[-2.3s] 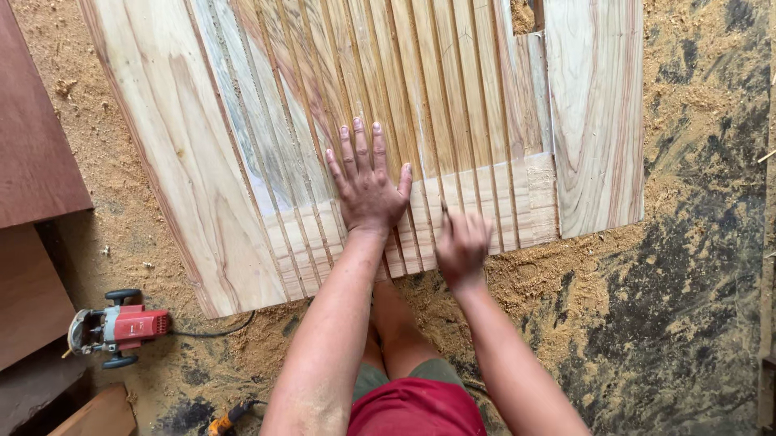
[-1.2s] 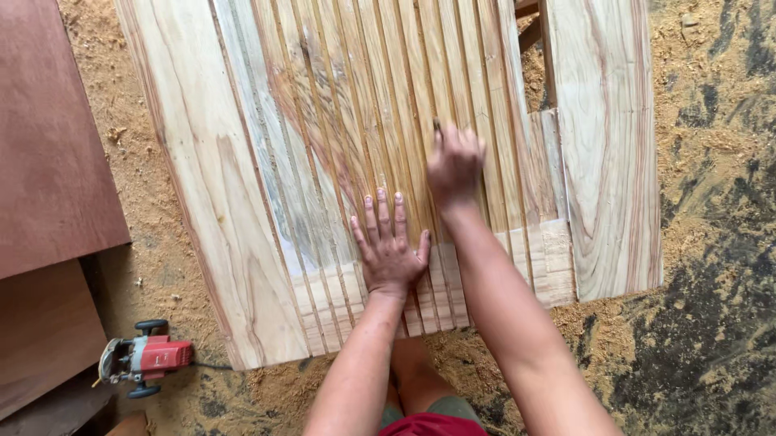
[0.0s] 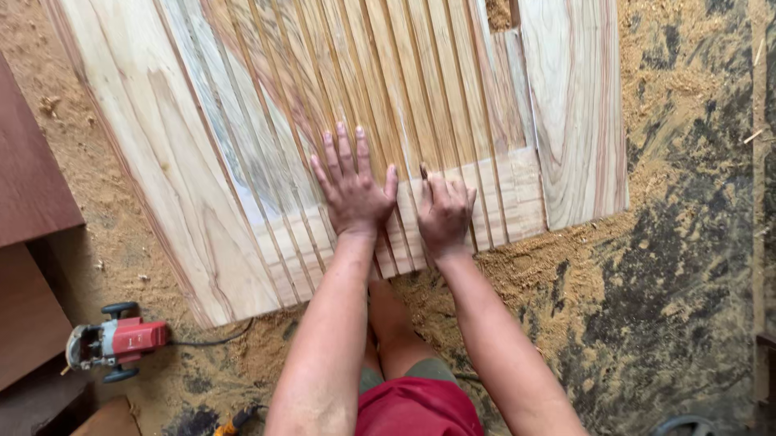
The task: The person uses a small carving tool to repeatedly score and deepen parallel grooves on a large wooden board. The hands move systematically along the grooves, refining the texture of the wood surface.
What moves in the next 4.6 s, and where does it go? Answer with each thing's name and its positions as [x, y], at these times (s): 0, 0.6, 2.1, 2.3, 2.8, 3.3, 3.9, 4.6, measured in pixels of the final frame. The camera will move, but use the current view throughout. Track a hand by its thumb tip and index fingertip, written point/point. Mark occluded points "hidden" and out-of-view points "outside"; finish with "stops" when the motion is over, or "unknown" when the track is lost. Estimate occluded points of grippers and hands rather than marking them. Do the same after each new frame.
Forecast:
small dark carving tool: [423, 173] [432, 271] [411, 196] [419, 233] [411, 212] [408, 196] [424, 247] [427, 249]
left hand: [392, 168]/[356, 131] [392, 172]/[356, 135] [383, 196]/[360, 158] stops
right hand: [428, 195]/[429, 199] [435, 278]/[437, 275] [416, 217]/[416, 221] [418, 226]/[419, 227] [414, 216]/[412, 221] [417, 212]/[414, 220] [424, 244]/[422, 244] [431, 267]/[429, 269]

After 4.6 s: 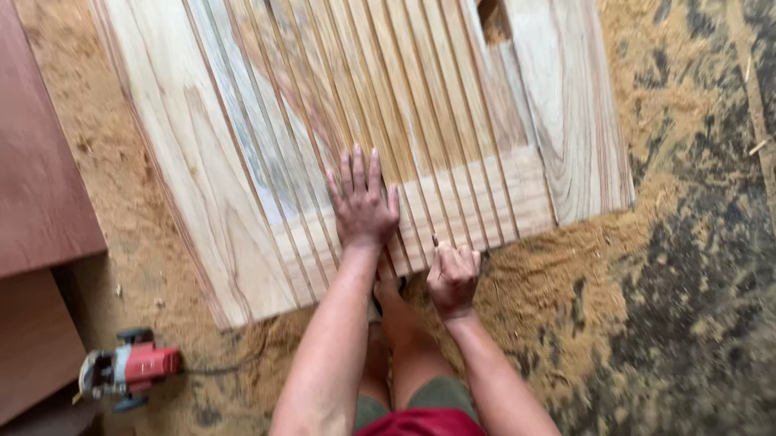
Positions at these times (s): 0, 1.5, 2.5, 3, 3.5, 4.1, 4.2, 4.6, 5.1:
small dark carving tool: [435, 241] [436, 243] [421, 194] [426, 187] [426, 200] [432, 221] [428, 209] [433, 221] [419, 156]
left hand: [394, 192]/[372, 154] [393, 191]/[372, 156] [394, 191]/[371, 155] [461, 275]/[469, 282] outside [386, 134]/[353, 99] [385, 136]/[352, 101] [385, 134]/[351, 98] [386, 130]/[353, 94]
right hand: [440, 260]/[438, 262] [434, 236]/[432, 243] [426, 212]/[425, 218] [429, 202]/[430, 196] [429, 215]/[430, 213] [432, 205]/[431, 210] [429, 202]/[428, 207] [431, 203]/[430, 204] [419, 149]/[417, 149]

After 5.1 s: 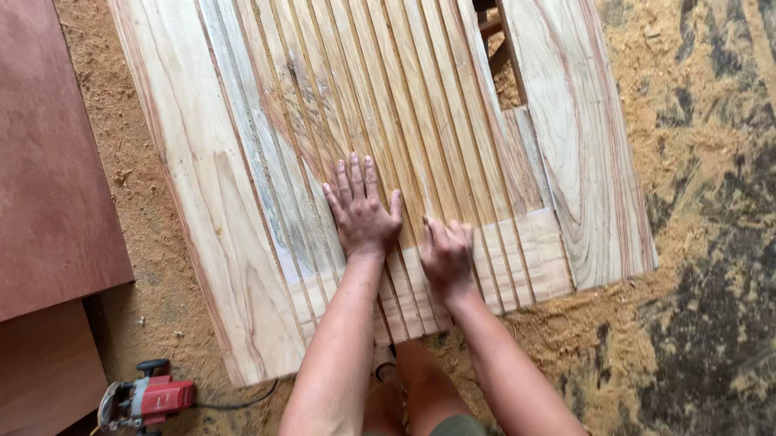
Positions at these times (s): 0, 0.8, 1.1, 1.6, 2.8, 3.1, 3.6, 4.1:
small dark carving tool: [426, 222] [400, 103] [394, 88] [385, 59] [399, 127] [383, 62] hidden hidden
right hand: [425, 216]/[424, 215] [402, 106]/[401, 109] [401, 102]/[401, 106] [395, 82]/[392, 85] [400, 115]/[398, 115] [388, 75]/[387, 81] stops

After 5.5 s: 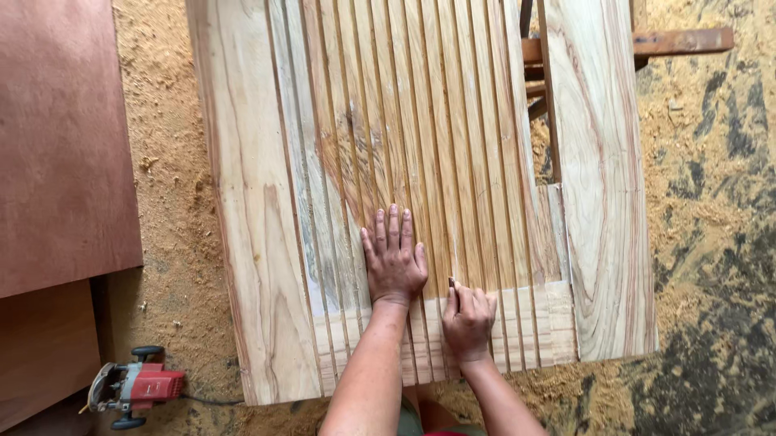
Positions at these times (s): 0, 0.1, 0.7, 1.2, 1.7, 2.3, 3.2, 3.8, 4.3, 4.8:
small dark carving tool: [451, 283] [447, 256] [446, 228] [447, 239] [454, 300] [457, 320] [441, 342] [433, 302] [437, 268] [433, 235]
left hand: [418, 245]/[404, 211] [418, 241]/[404, 207] [416, 231]/[402, 197] [418, 231]/[402, 197] [420, 232]/[405, 197] [419, 235]/[403, 200] [416, 238]/[400, 203] [407, 241]/[389, 205] [402, 238]/[381, 201] [401, 238]/[382, 200]
right hand: [451, 276]/[452, 271] [449, 253]/[449, 249] [446, 230]/[445, 226] [447, 238]/[446, 236] [456, 318]/[460, 315] [453, 319]/[457, 304] [441, 355]/[443, 338] [434, 306]/[437, 287] [439, 265]/[437, 246] [429, 231]/[434, 214]

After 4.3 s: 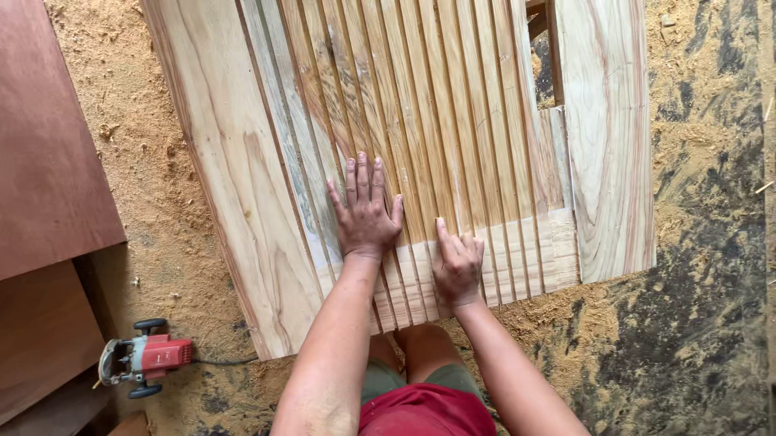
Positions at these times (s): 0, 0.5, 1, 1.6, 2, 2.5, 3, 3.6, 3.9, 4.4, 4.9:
small dark carving tool: [436, 223] [431, 188] [438, 231] [446, 278] [445, 276] [442, 264] [441, 265] [434, 220] [446, 284] [442, 263] [445, 252]
right hand: [438, 219]/[436, 200] [427, 184]/[431, 166] [438, 238]/[440, 219] [445, 287]/[445, 270] [442, 282]/[452, 278] [442, 276]/[446, 290] [437, 254]/[441, 267] [438, 246]/[439, 258] [440, 270]/[444, 283] [443, 275]/[446, 285] [447, 264]/[452, 266]

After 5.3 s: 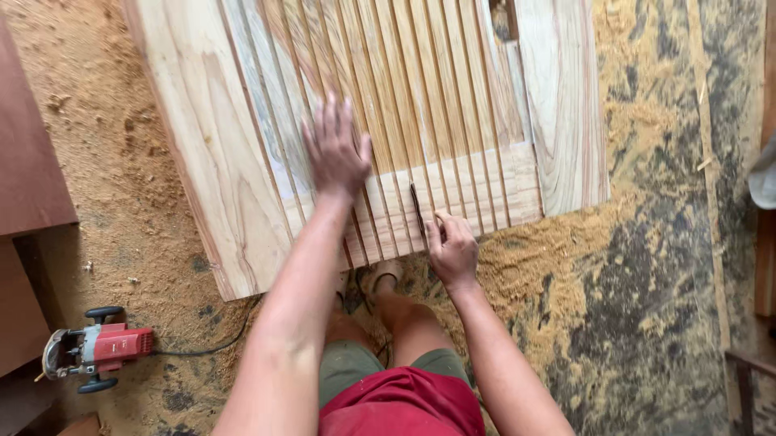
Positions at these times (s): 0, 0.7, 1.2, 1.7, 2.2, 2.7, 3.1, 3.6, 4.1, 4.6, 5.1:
small dark carving tool: [417, 210] [411, 201] [419, 233] hidden hidden hidden hidden hidden hidden hidden hidden
left hand: [370, 135]/[346, 103] [413, 209]/[402, 198] [419, 236]/[413, 227] [412, 223]/[410, 216] [413, 210]/[411, 202] [411, 208]/[412, 210] [407, 195]/[409, 195] [410, 209]/[412, 209] [412, 213]/[414, 216] [410, 222]/[415, 225] [410, 201]/[411, 203]
right hand: [430, 221]/[436, 215] [448, 145]/[467, 113] [446, 136]/[466, 106] stops

